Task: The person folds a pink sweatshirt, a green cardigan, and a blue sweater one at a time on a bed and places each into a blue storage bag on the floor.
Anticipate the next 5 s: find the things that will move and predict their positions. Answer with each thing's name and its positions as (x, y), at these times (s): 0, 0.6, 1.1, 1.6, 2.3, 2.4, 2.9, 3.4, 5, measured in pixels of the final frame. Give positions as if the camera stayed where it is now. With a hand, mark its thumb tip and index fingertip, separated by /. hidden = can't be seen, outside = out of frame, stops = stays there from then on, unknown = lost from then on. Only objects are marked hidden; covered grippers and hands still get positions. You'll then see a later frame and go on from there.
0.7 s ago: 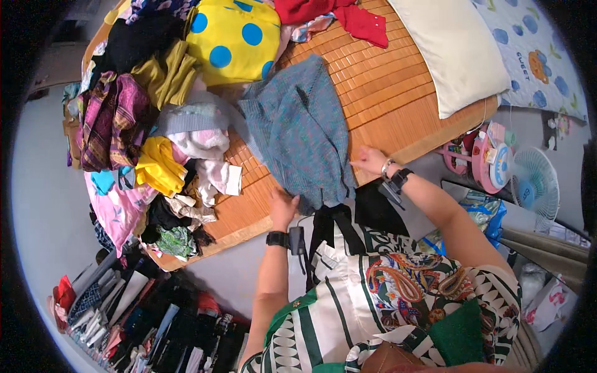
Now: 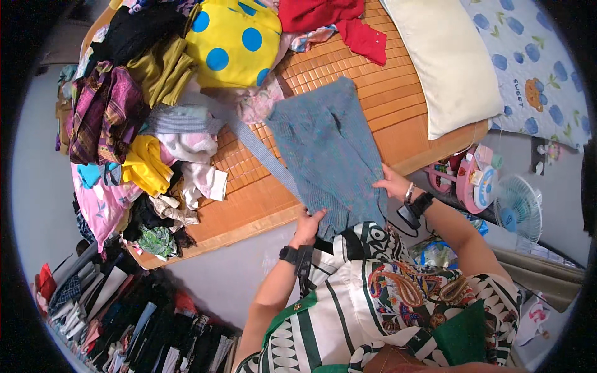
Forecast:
blue-gray knitted sweater: (326, 154) (327, 117) (318, 116) (307, 110) (318, 137) (329, 145) (375, 207) (383, 212) (432, 246)
left hand: (323, 207)/(319, 200) (314, 146)/(295, 127) (290, 132)/(279, 135) (326, 144)/(314, 123) (292, 148)/(281, 150) (298, 152)/(290, 154) (328, 171)/(322, 174) (360, 176)/(352, 181) (422, 225)/(422, 227)
right hand: (373, 181)/(368, 164) (351, 120)/(360, 98) (348, 106)/(355, 99) (324, 136)/(318, 114) (346, 143)/(347, 132) (355, 151)/(354, 142) (357, 205)/(354, 202) (361, 227)/(357, 223) (397, 264)/(397, 266)

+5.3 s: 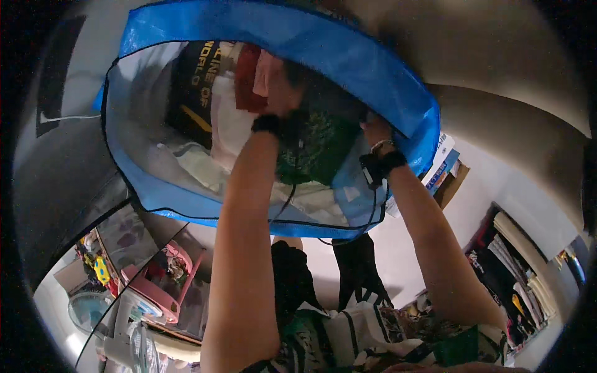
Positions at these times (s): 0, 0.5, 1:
blue-gray knitted sweater: (328, 97) (325, 77) (325, 77)
left hand: (312, 75)/(300, 60) (245, 212)/(240, 204) (281, 260)/(276, 257)
right hand: (360, 120)/(368, 107) (373, 196)/(372, 183) (366, 190)/(352, 177)

